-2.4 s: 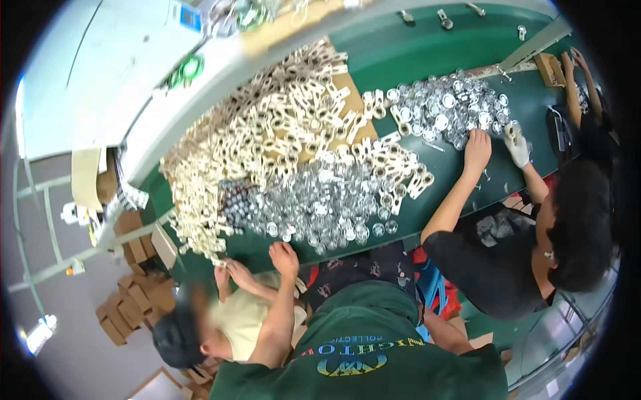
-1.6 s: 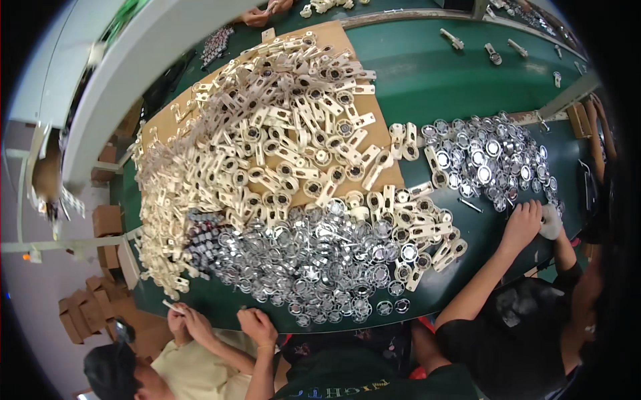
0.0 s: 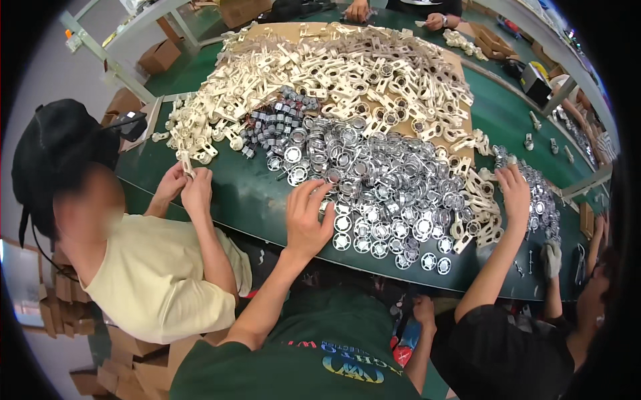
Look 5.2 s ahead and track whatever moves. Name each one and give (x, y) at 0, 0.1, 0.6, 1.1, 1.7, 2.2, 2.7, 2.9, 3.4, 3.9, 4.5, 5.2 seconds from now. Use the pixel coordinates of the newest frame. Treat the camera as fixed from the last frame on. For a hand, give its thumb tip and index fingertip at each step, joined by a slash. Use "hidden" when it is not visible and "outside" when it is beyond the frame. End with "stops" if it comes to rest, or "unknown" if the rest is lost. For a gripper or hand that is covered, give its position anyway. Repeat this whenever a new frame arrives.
chrome sprue with round caps: hidden hidden hidden (365, 174) (386, 135) (399, 119) (399, 129) (415, 138) (446, 138) (416, 147) hidden hidden
left hand: (329, 204)/(327, 187) (348, 192)/(349, 179) (368, 104)/(373, 98) (354, 170)/(360, 152) (374, 138)/(372, 123) (379, 114)/(389, 110) (396, 132)/(408, 140) (401, 135)/(407, 148) (393, 134)/(390, 129) (407, 143)/(404, 137) (372, 158)/(383, 138) (397, 144)/(395, 138)
right hand: (409, 302)/(411, 298) (411, 305)/(412, 300) (408, 188)/(409, 177) (370, 173)/(375, 170) (389, 153)/(394, 148) (398, 131)/(398, 126) (399, 134)/(400, 128) (412, 137)/(410, 131) (436, 152)/(435, 146) (419, 158)/(421, 147) (411, 165)/(401, 152) (411, 162)/(416, 156)

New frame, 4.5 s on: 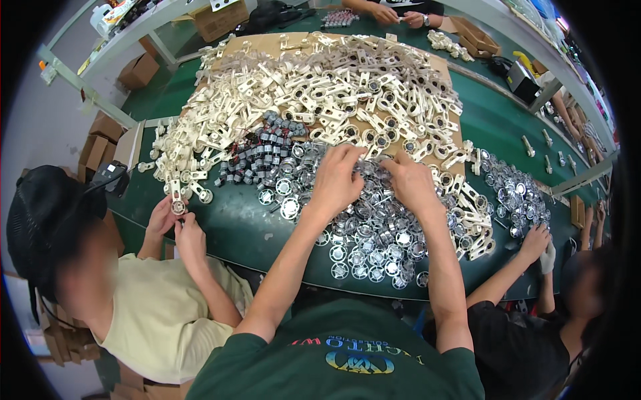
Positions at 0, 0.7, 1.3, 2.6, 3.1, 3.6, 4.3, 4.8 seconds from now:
chrome sprue with round caps: hidden (399, 163) (397, 157) (434, 180) hidden hidden hidden hidden
chrome sprue with round caps: hidden hidden hidden hidden hidden hidden (390, 172) (386, 156)
left hand: (358, 178)/(367, 157) (383, 164)/(380, 157) (389, 144)/(391, 146) (383, 147)/(382, 150) (384, 153)/(385, 162) (379, 202)/(378, 191) (380, 190)/(378, 184) (380, 165)/(372, 171)
right hand: (396, 179)/(386, 167) (397, 178)/(402, 172) (403, 164)/(396, 171) (449, 166)/(436, 164) (439, 186)/(435, 180) (432, 214)/(438, 206) (430, 204)/(435, 202) (426, 205)/(428, 202)

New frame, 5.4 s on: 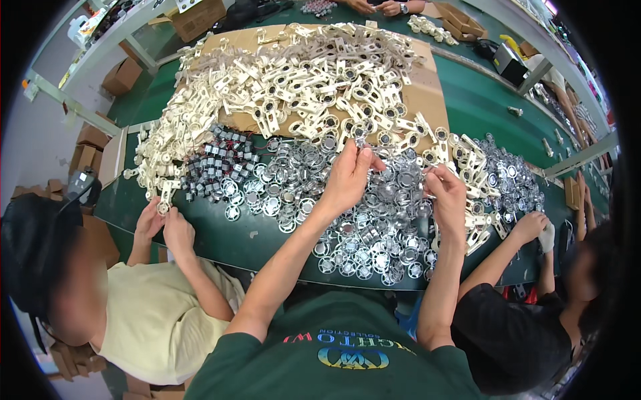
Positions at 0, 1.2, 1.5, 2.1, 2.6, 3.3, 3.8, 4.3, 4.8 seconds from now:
chrome sprue with round caps: (428, 174) (450, 162) (505, 123) stops
chrome sprue with round caps: (360, 140) (424, 129) (467, 110) (469, 126) (469, 126) (469, 126) (469, 126) (469, 126) hidden
chrome sprue with round caps: hidden hidden hidden (400, 190) (412, 183) (398, 162) (400, 161) (391, 154) (384, 168)
left hand: (368, 150)/(371, 157) (420, 135)/(411, 135) (456, 124)/(450, 107) (378, 191)/(381, 183) (408, 198)/(413, 161) (384, 148)/(391, 154) (386, 143)/(387, 150) (384, 139)/(379, 145) (370, 140)/(378, 151)
right hand: (431, 177)/(427, 177) (446, 157)/(444, 161) (475, 146)/(486, 140) (409, 208)/(414, 184) (415, 196)/(425, 178) (388, 174)/(397, 158) (388, 173)/(392, 170) (389, 166)/(391, 160) (393, 167)/(392, 162)

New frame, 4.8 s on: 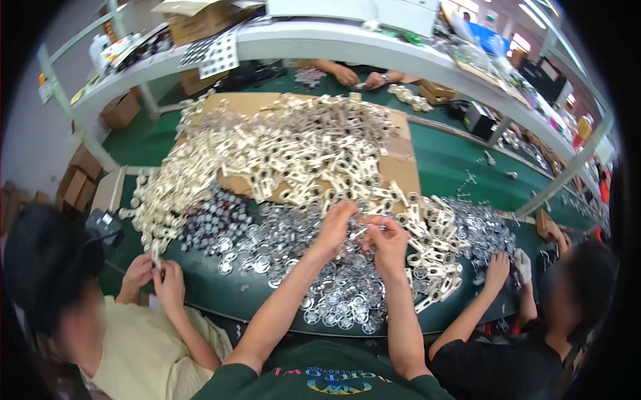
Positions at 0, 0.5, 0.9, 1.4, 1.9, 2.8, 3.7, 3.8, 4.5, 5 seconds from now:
chrome sprue with round caps: (363, 226) (366, 214) (376, 219) (380, 222) (394, 225) (390, 232) hidden hidden hidden hidden
cream plastic housing: hidden hidden hidden hidden hidden hidden hidden hidden (394, 188) (384, 208)
round chrome cap: hidden hidden hidden hidden hidden hidden hidden hidden (415, 217) (399, 211)
left hand: (351, 202)/(357, 212) (358, 189)/(358, 198) (362, 192)/(367, 200) (360, 196)/(362, 199) (365, 201)/(363, 204) (373, 234)/(376, 222) (370, 222)/(368, 216) (372, 220)/(369, 214) (385, 190)/(392, 185) (380, 219)/(385, 202)
right hand: (371, 225)/(370, 221) (367, 225)/(365, 220) (391, 212)/(391, 206) (389, 217)/(389, 211) (383, 229)/(385, 222) (400, 224)/(402, 222) (407, 204)/(414, 191) (390, 218)/(390, 204) (416, 217)/(419, 206) (394, 221)/(404, 202)

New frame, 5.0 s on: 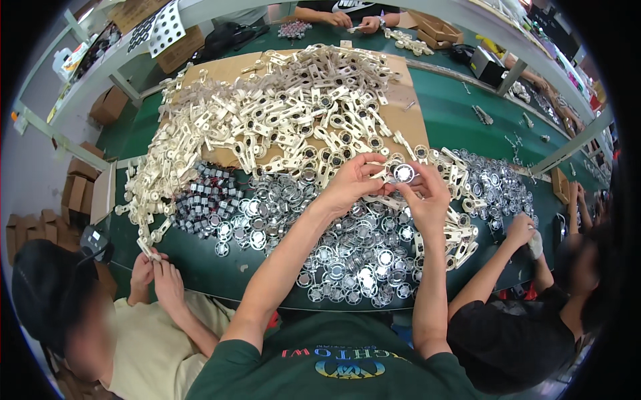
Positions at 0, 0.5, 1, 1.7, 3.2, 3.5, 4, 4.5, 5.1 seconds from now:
cream plastic housing: (387, 170) (376, 172) (376, 174) (375, 179) (374, 190) (372, 187) (380, 187) (419, 143) hidden
round chrome cap: (404, 173) (398, 174) (387, 193) (386, 201) (380, 189) (376, 188) (383, 191) (430, 141) hidden
left hand: (382, 183)/(387, 162) (379, 182)/(382, 159) (378, 188)/(380, 163) (380, 195)/(381, 164) (377, 198)/(384, 176) (375, 192)/(381, 175) (378, 195)/(384, 178) (351, 158)/(346, 136) (377, 164)/(384, 157)
right hand: (399, 184)/(409, 162) (389, 183)/(404, 166) (383, 205)/(383, 183) (384, 212)/(390, 188) (379, 203)/(386, 183) (376, 201)/(381, 178) (384, 196)/(389, 184) (432, 144)/(434, 140) (392, 193)/(391, 179)

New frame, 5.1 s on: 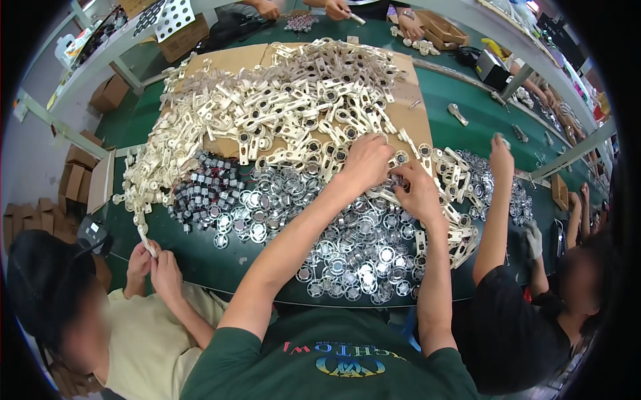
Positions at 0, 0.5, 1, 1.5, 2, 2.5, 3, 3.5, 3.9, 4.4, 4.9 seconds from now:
cream plastic housing: hidden (405, 149) (378, 165) (371, 167) (369, 173) (368, 171) (371, 172) (371, 176) (369, 178) (381, 169) (392, 172)
round chrome cap: (398, 178) (404, 183) (391, 167) (381, 167) (380, 170) (376, 172) (378, 173) (377, 178) (378, 179) (386, 174) (396, 177)
left hand: (382, 160)/(389, 153) (395, 162)/(400, 137) (375, 173)/(382, 156) (364, 175)/(367, 161) (366, 187)/(374, 161) (371, 167)/(377, 156) (369, 166)/(377, 164) (371, 174)/(379, 168) (375, 179)/(381, 170) (381, 179)/(386, 166) (386, 179)/(391, 167)
right hand: (396, 189)/(395, 175) (401, 190)/(409, 183) (386, 178)/(391, 153) (375, 183)/(385, 158) (371, 189)/(382, 162) (374, 188)/(378, 158) (371, 190)/(377, 162) (371, 194)/(378, 167) (373, 194)/(376, 168) (386, 179)/(391, 167) (394, 180)/(401, 171)

